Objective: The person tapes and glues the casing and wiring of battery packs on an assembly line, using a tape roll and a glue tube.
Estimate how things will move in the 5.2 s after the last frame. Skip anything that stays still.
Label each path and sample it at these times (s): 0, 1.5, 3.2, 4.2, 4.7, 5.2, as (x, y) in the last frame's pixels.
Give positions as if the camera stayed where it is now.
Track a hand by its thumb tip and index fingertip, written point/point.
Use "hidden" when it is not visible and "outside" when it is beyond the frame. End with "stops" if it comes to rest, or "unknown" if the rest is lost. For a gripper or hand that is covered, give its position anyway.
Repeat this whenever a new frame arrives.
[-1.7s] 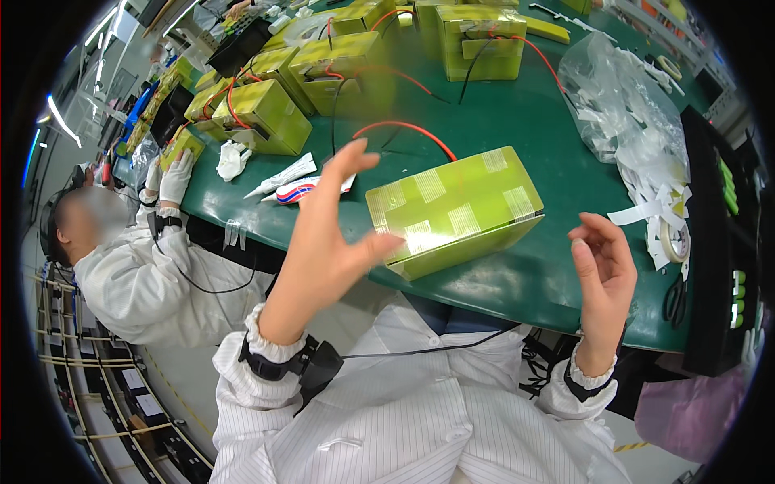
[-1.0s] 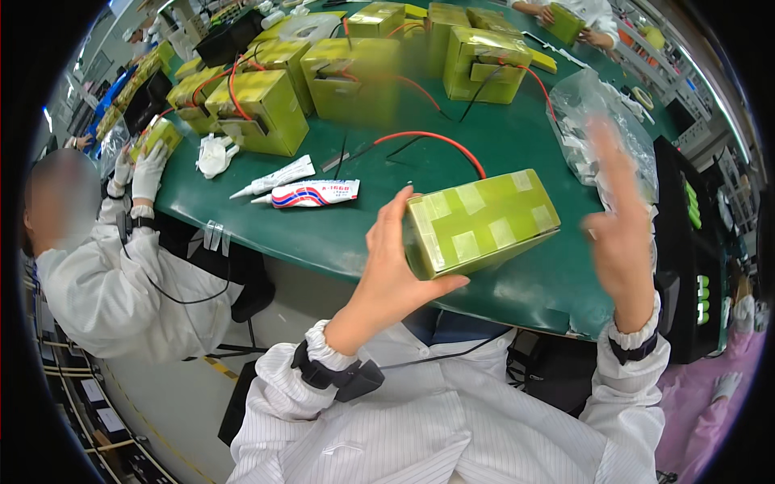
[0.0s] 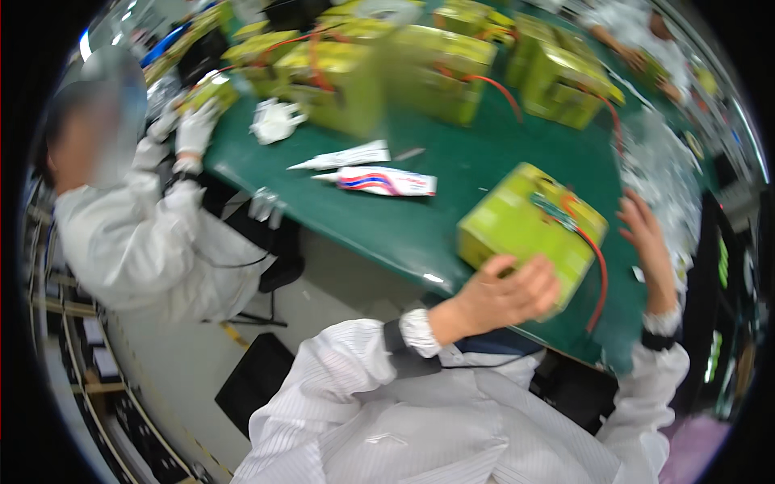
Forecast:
yellow-green battery pack with exposed circuit board: (533, 236) (546, 246) (549, 254) stops
white Kafuter K-5204K glue tube with long nozzle: (346, 156) (346, 156) (346, 156) (346, 156) (441, 131) (638, 226)
left hand: (539, 293)/(554, 285) (530, 327)/(535, 288) (521, 324)/(538, 284) (334, 154)/(337, 136) (412, 156)/(421, 122) (596, 247)/(609, 209)
right hand: (628, 208)/(623, 197) (584, 253)/(585, 245) (578, 242)/(570, 238) (633, 218)/(622, 226) (613, 231)/(605, 224) (671, 202)/(649, 230)

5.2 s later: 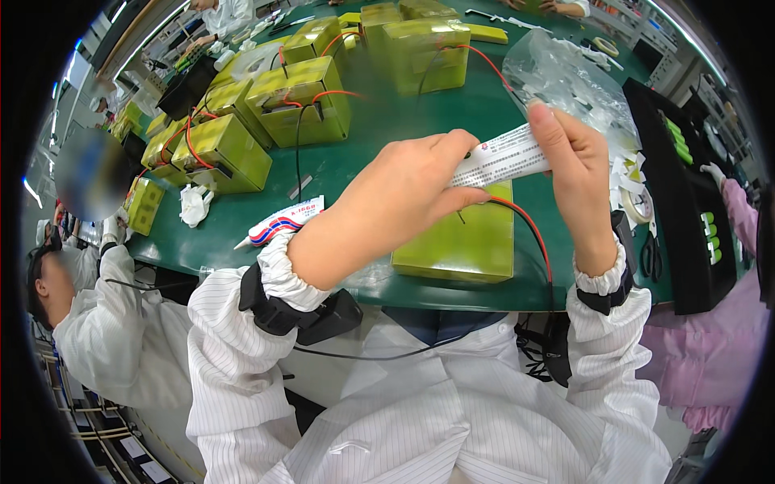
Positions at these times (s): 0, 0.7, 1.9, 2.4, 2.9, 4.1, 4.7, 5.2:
white Kafuter K-5204K glue tube with long nozzle: (503, 157) (550, 132) (510, 232) (487, 231) (470, 213) (486, 194) (472, 198) (474, 204)
left hand: (476, 200)/(472, 155) (541, 174)/(519, 137) (468, 282)/(469, 245) (481, 260)/(493, 235) (482, 254)/(479, 231) (471, 255)/(455, 230) (492, 262)/(485, 237) (487, 259)/(491, 233)
right hand: (531, 110)/(528, 153) (576, 93)/(538, 117) (504, 279)/(520, 227) (493, 274)/(512, 258) (480, 250)/(483, 231) (481, 237)/(484, 222) (488, 257)/(490, 233) (494, 271)/(508, 252)

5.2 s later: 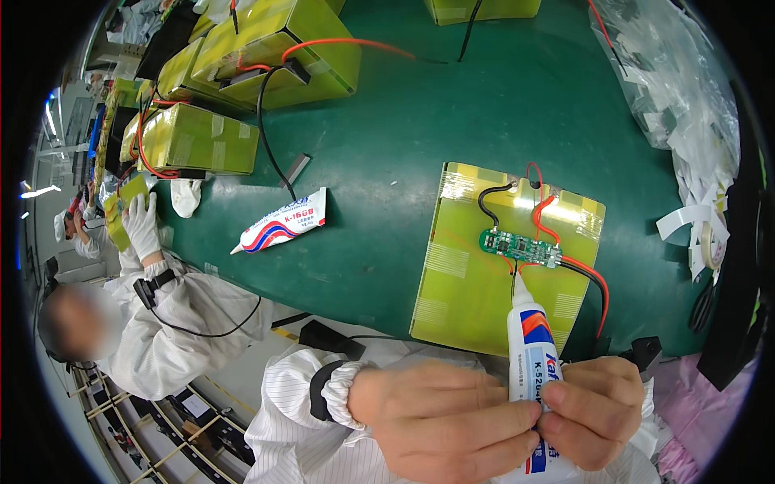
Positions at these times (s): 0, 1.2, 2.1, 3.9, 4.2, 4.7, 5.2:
white Kafuter K-5204K glue tube with long nozzle: (534, 369) (520, 370) (266, 230) (237, 204) stops
roll of translucent filament tape: (713, 246) (713, 246) hidden hidden (489, 421) (296, 389) (402, 377)
left hand: (516, 435)/(532, 432) (500, 420)/(514, 416) (210, 242)/(219, 218) (352, 429)/(344, 414) (399, 436)/(441, 375) (255, 442)/(343, 377) (419, 410)/(421, 368)
right hand: (525, 420)/(548, 423) (521, 419)/(534, 426) (704, 323)/(695, 265) unknown

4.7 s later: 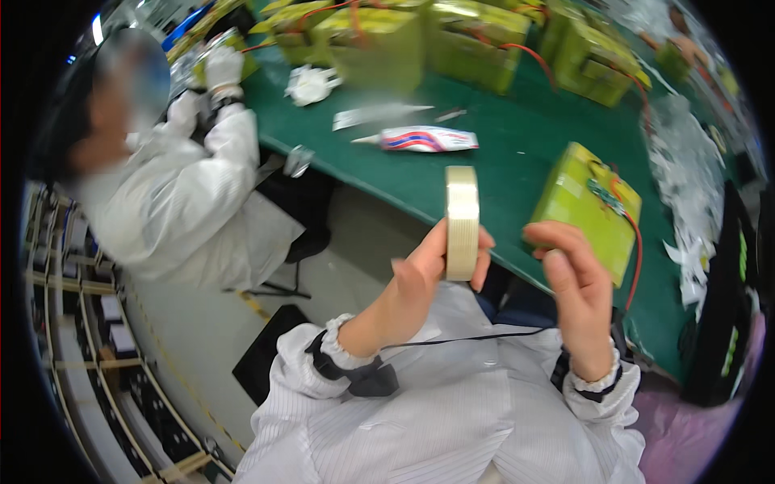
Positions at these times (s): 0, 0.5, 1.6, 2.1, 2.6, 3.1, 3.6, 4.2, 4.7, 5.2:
roll of translucent filament tape: (461, 224) (550, 229) (537, 239) (539, 242) (531, 245) (536, 253) (454, 259) (401, 258) (304, 226) (310, 225)
left hand: (394, 261)/(489, 243) (529, 308)/(540, 262) (515, 275)/(537, 261) (535, 298)/(542, 260) (520, 297)/(510, 253) (535, 319)/(541, 285) (487, 301)/(467, 243) (390, 259)/(396, 253) (294, 194)/(301, 192) (305, 190)/(310, 196)
right hand: (548, 258)/(535, 229) (544, 296)/(572, 261) (560, 287)/(572, 245) (553, 318)/(574, 268) (558, 297)/(573, 271) (571, 316)/(587, 301) (507, 272)/(518, 222) (537, 278)/(575, 213) (691, 361)/(697, 357) (655, 292)/(661, 279)

